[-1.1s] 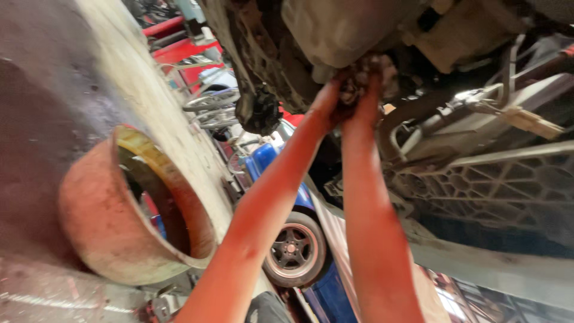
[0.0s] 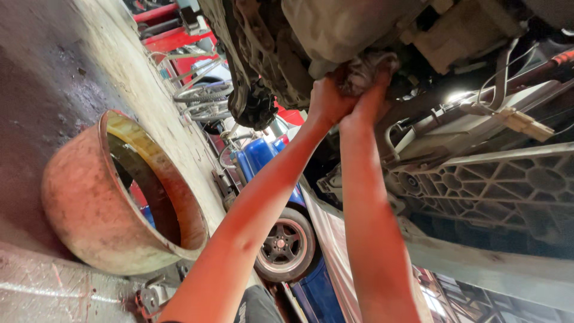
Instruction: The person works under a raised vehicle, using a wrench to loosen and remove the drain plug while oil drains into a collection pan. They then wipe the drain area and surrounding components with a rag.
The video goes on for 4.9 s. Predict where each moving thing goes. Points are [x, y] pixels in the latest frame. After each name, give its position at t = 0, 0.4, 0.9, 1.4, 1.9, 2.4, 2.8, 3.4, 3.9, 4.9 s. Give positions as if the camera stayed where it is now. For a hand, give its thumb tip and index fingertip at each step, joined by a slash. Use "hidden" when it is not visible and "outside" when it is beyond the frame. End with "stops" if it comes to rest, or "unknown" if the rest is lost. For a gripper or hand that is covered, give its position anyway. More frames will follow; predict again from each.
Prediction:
oil filter wrapped in a stained rag: [366, 74] [368, 78] [360, 77] [352, 82] [340, 86] [282, 131] [245, 174] [225, 181] [219, 183] [213, 175]
left hand: [373, 82]/[356, 48] [364, 53]/[363, 73] [351, 42]/[365, 56] [342, 56]/[343, 84] [328, 74]/[335, 82] [278, 133]/[279, 136] [247, 176]/[246, 173] [235, 181]/[227, 177] [230, 179]/[216, 173] [228, 172]/[213, 166]
right hand: [382, 69]/[373, 63] [375, 90]/[373, 84] [379, 77]/[356, 64] [359, 116]/[344, 117] [354, 194]/[343, 180] [339, 233]/[324, 213] [291, 235]/[280, 220] [276, 198]/[278, 188] [227, 200]/[244, 175] [216, 196]/[237, 169]

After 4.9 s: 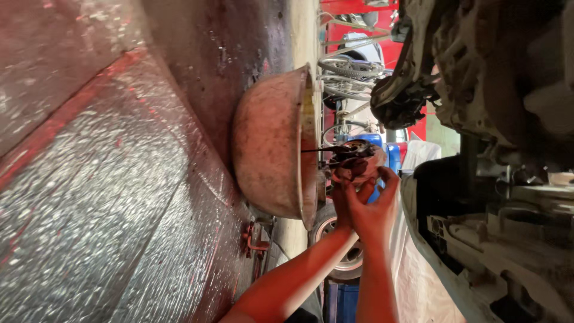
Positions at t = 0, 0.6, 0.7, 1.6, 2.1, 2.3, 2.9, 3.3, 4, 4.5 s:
oil filter wrapped in a stained rag: [357, 162] [342, 158] [341, 157] [346, 160] [348, 166] [347, 165] [348, 165] [353, 170] [358, 172] [364, 171]
left hand: [375, 168]/[363, 154] [359, 160]/[347, 147] [354, 161]/[344, 149] [356, 162]/[345, 148] [358, 164]/[349, 151] [363, 161]/[344, 148] [365, 165]/[343, 149] [368, 168]/[350, 151] [370, 169]/[359, 156] [370, 171]/[365, 156]
right hand: [348, 182]/[381, 168] [349, 180]/[370, 157] [370, 175]/[380, 154] [343, 198]/[341, 195] [291, 245]/[295, 237] [287, 246]/[291, 236] [290, 255]/[292, 246] [287, 258]/[289, 248] [271, 264]/[272, 250] [265, 266]/[265, 246]

